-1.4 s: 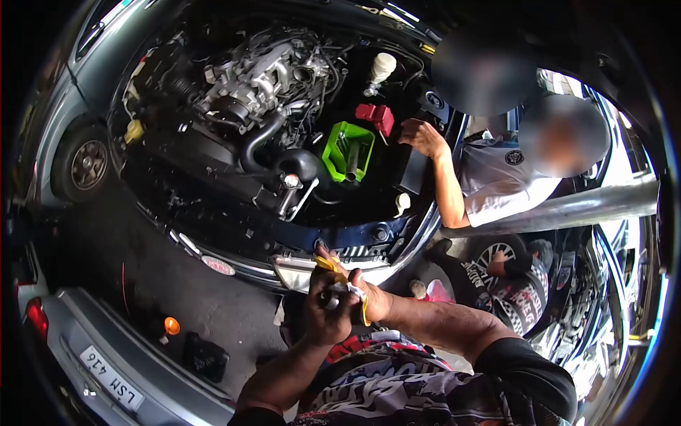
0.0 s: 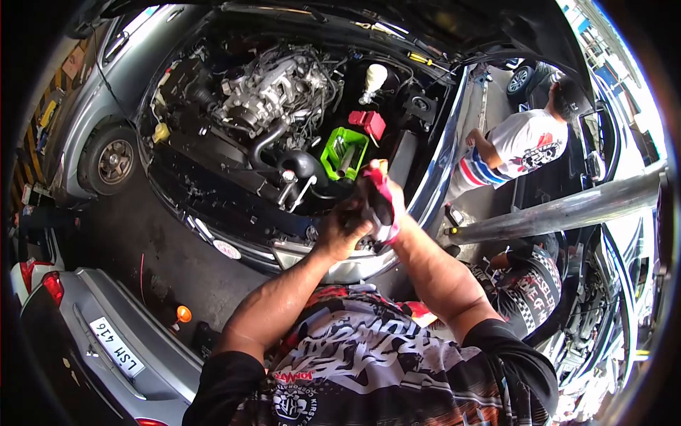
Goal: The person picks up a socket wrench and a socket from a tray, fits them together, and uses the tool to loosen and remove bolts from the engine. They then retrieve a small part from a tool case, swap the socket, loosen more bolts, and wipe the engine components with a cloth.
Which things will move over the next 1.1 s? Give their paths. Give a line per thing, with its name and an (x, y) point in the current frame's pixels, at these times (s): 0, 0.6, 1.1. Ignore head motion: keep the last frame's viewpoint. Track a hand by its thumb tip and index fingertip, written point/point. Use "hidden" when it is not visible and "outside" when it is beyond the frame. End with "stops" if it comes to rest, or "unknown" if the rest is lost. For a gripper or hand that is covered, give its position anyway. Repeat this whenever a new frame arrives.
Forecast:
red and yellow cloth: (383, 204) (303, 214) (177, 178)
metal socket wrench: (360, 216) (258, 246) (225, 276)
left hand: (370, 223)/(356, 205) (256, 236)/(260, 238) (208, 259)/(216, 260)
right hand: (373, 165)/(361, 181) (300, 188)/(303, 202) (172, 195)/(181, 181)

